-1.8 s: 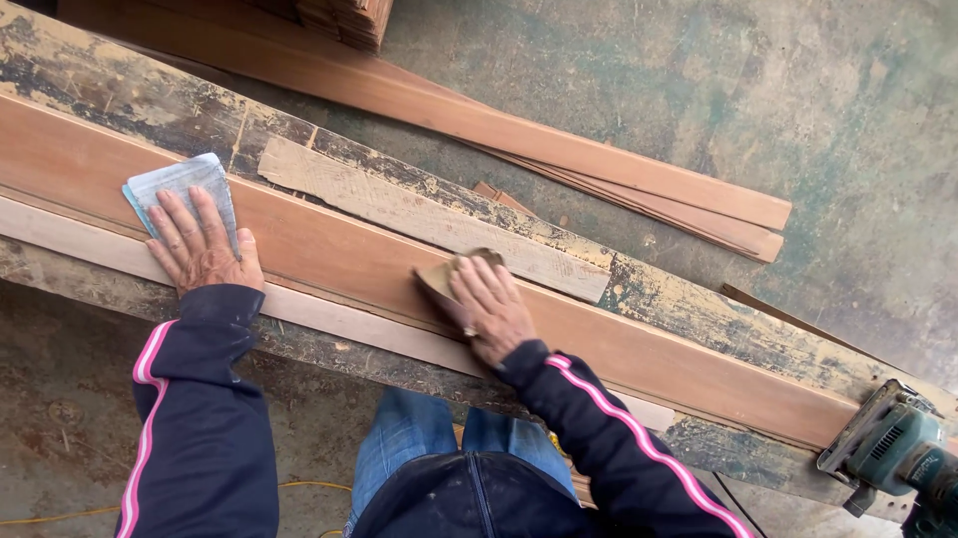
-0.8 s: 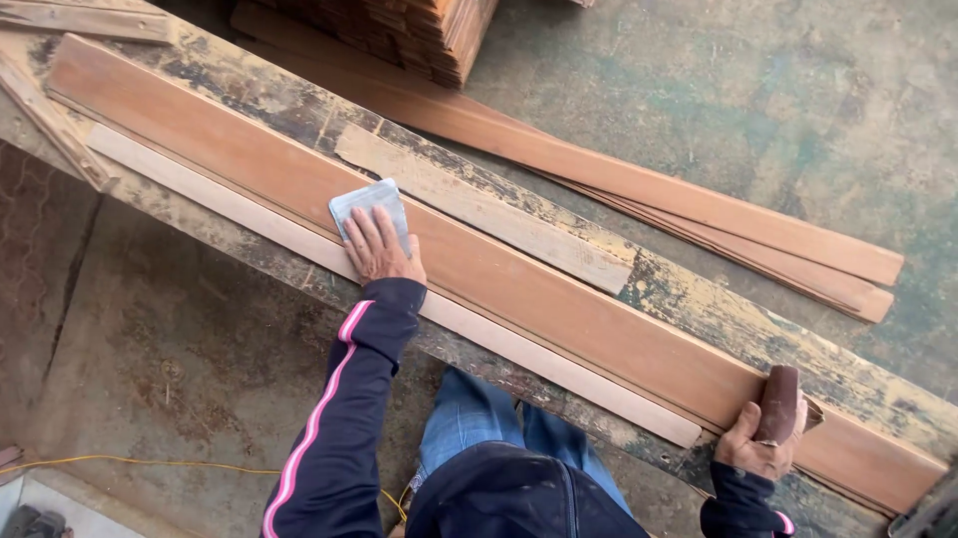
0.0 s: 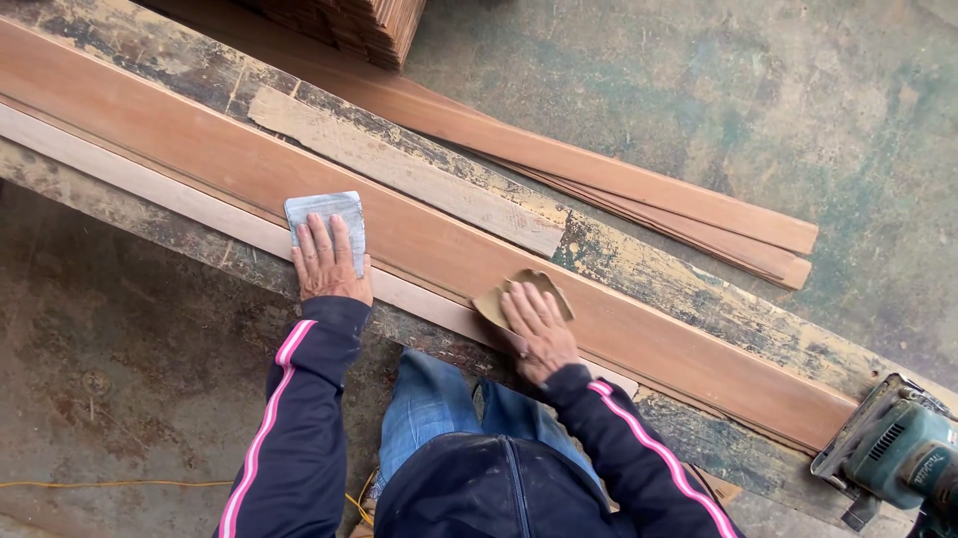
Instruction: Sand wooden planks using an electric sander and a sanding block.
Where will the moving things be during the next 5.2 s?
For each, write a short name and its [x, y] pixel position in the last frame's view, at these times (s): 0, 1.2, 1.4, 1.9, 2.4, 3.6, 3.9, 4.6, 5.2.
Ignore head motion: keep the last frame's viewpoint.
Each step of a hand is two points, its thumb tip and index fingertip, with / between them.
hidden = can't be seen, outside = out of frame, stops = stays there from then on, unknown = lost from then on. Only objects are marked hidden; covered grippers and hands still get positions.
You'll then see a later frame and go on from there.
folded light blue sanding pad: [326, 230] [339, 230] [252, 221] [189, 158] [230, 158] [448, 265] [536, 314] [335, 223] [337, 222]
folded brown sandpaper: [522, 302] [436, 223] [387, 212] [491, 253] [594, 331] [771, 409] [765, 409] [538, 322] [475, 285]
left hand: [366, 258]/[331, 215] [359, 263]/[335, 223] [253, 246]/[243, 216] [220, 192]/[206, 145] [268, 199]/[251, 149] [491, 291]/[468, 246] [540, 350]/[553, 303] [375, 251]/[357, 202] [372, 252]/[360, 201]
right hand: [524, 344]/[505, 294] [453, 261]/[410, 224] [386, 246]/[364, 207] [466, 281]/[487, 233] [565, 317]/[602, 314] [741, 406]/[775, 392] [739, 408]/[762, 387] [539, 357]/[517, 316] [490, 324]/[454, 278]

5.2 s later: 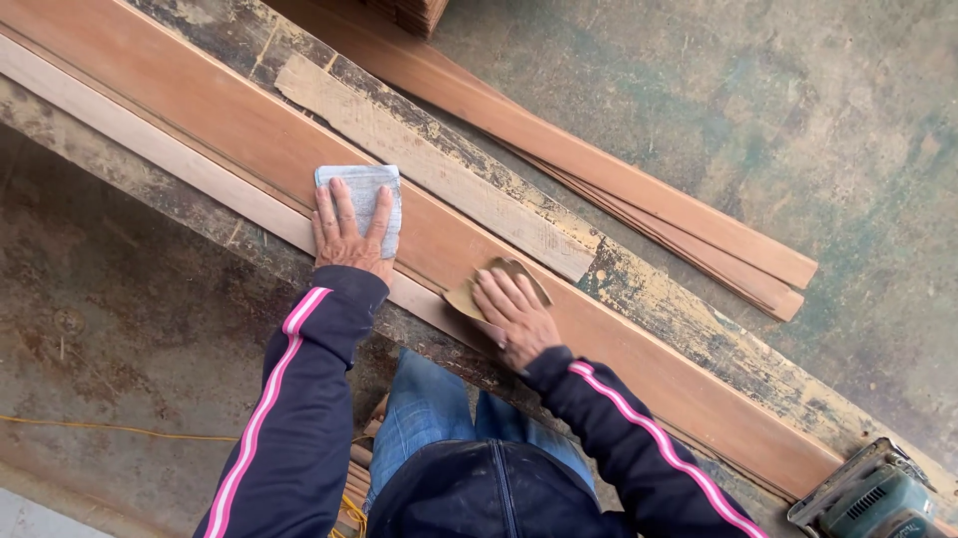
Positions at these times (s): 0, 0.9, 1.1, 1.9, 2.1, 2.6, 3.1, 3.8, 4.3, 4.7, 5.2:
folded light blue sanding pad: [359, 208] [362, 204] [360, 205] [362, 199] [363, 196] [356, 195] [364, 203] [61, 183] outside outside outside
folded brown sandpaper: [495, 293] [676, 375] [595, 326] [535, 322] [662, 403] [607, 342] [611, 364] [325, 181] [232, 115] [478, 267] outside
left hand: [391, 243]/[387, 189] [395, 242]/[391, 185] [397, 241]/[391, 188] [394, 240]/[386, 187] [395, 238]/[384, 183] [387, 236]/[374, 182] [399, 237]/[387, 185] [50, 201]/[86, 193] outside outside outside
right hand: [504, 334]/[475, 284] [660, 397]/[668, 356] [574, 361]/[584, 309] [544, 371]/[549, 312] [646, 440]/[658, 393] [592, 383]/[604, 334] [590, 382]/[597, 347] [332, 210]/[293, 172] [254, 151]/[204, 105] [473, 291]/[459, 256] [12, 8]/outside

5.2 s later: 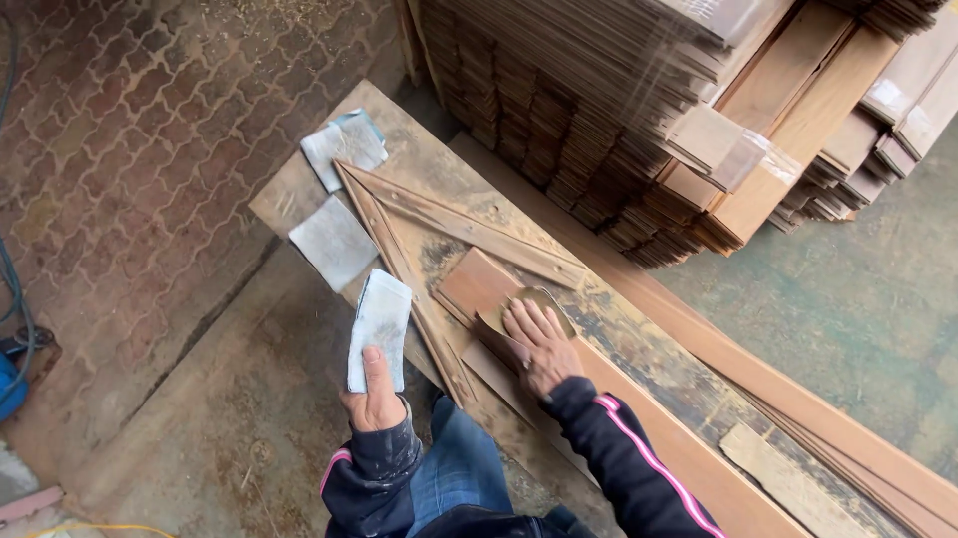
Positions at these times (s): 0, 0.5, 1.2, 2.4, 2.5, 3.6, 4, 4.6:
folded light blue sanding pad: [379, 330] [354, 186] [461, 194] [486, 304] [493, 309] [615, 422] stops
folded brown sandpaper: [525, 320] [681, 471] [634, 472] outside outside outside outside [730, 515]
left hand: [368, 349]/[368, 325] [336, 188]/[349, 172] [445, 194]/[457, 175] [489, 343]/[499, 303] [498, 349]/[508, 310] [596, 467]/[634, 438] stops
right hand: [518, 346]/[505, 317] [653, 470]/[686, 450] [600, 457]/[637, 449] outside outside outside outside [692, 530]/[740, 507]

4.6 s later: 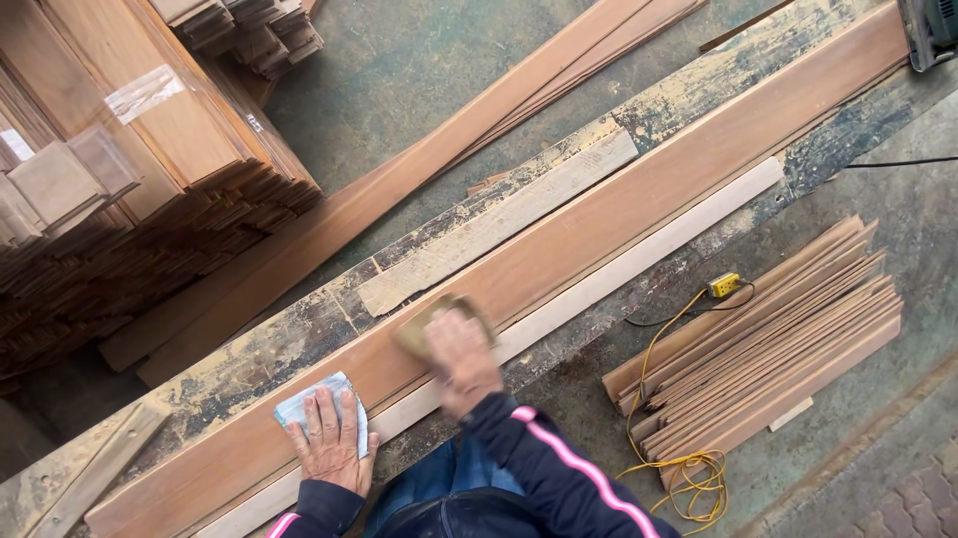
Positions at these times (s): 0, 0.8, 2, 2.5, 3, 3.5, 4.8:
folded light blue sanding pad: [323, 415] [340, 399] [639, 195] [632, 197] [613, 210] [632, 200] [714, 173]
folded brown sandpaper: [443, 330] [451, 339] [876, 53] [904, 54] [904, 12] [920, 12] [874, 66]
left hand: [374, 438]/[345, 397] [420, 405]/[399, 366] [664, 233]/[666, 181] [660, 237]/[661, 187] [641, 247]/[639, 201] [660, 241]/[662, 191] [739, 202]/[742, 154]
right hand: [450, 366]/[431, 325] [463, 375]/[439, 343] [853, 54]/[878, 34] [872, 66]/[906, 42] [875, 23]/[900, 1] [883, 31]/[905, 7] [849, 92]/[871, 67]

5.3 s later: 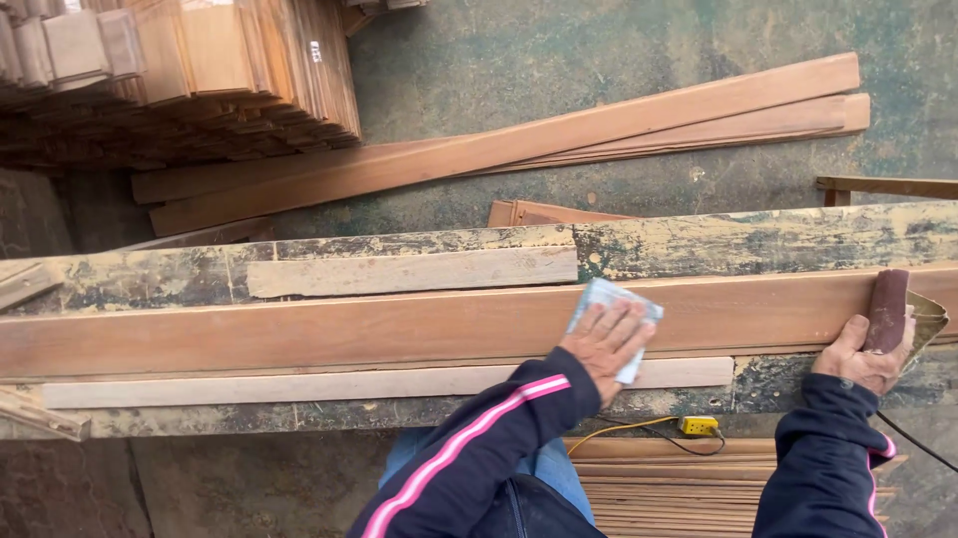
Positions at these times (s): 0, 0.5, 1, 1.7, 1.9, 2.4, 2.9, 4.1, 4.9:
folded light blue sanding pad: [612, 327] [308, 317] [574, 343] [370, 298] [552, 302] [442, 300] [653, 312] [450, 303] [448, 319]
folded brown sandpaper: [901, 314] [477, 329] [635, 325] [419, 267] hidden hidden hidden [507, 284] [511, 308]
left hand: [634, 373]/[646, 323] [359, 334]/[328, 296] [624, 361]/[586, 314] [410, 286]/[379, 273] [614, 305]/[556, 281] [484, 296]/[452, 278] [722, 325]/[653, 293] [497, 308]/[453, 282] [490, 328]/[446, 298]
right hand: [860, 327]/[905, 315] [480, 365]/[461, 328] [646, 372]/[609, 347] [437, 317]/[403, 305] [611, 328]/[573, 308] [495, 316]/[467, 301] [599, 324]/[559, 305] [541, 329]/[499, 324] [544, 353]/[493, 338]

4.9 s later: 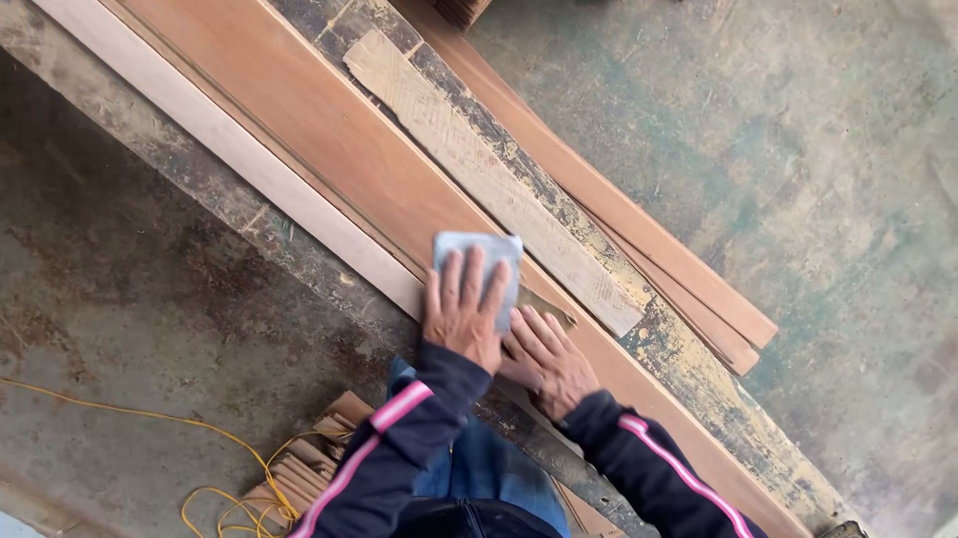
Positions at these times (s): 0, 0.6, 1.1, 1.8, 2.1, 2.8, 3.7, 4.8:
folded light blue sanding pad: [477, 276] [498, 337] [448, 253] [628, 426] [507, 342] [409, 288] [300, 149] [641, 426]
folded brown sandpaper: [539, 318] [636, 420] [593, 371] [737, 516] [756, 534] [638, 466] [393, 225] [764, 533]
left hand: [503, 317]/[500, 260] [520, 369]/[525, 317] [486, 291]/[473, 233] [636, 453]/[654, 421] [519, 372]/[536, 334] [433, 324]/[433, 273] [327, 199]/[334, 137] [638, 458]/[665, 435]
right hand: [528, 377]/[502, 329] [638, 441]/[610, 411] [605, 418]/[582, 371] [710, 519]/[731, 495] [730, 532]/[751, 510] [618, 485]/[621, 453] [421, 283]/[368, 217] [738, 522]/[770, 519]

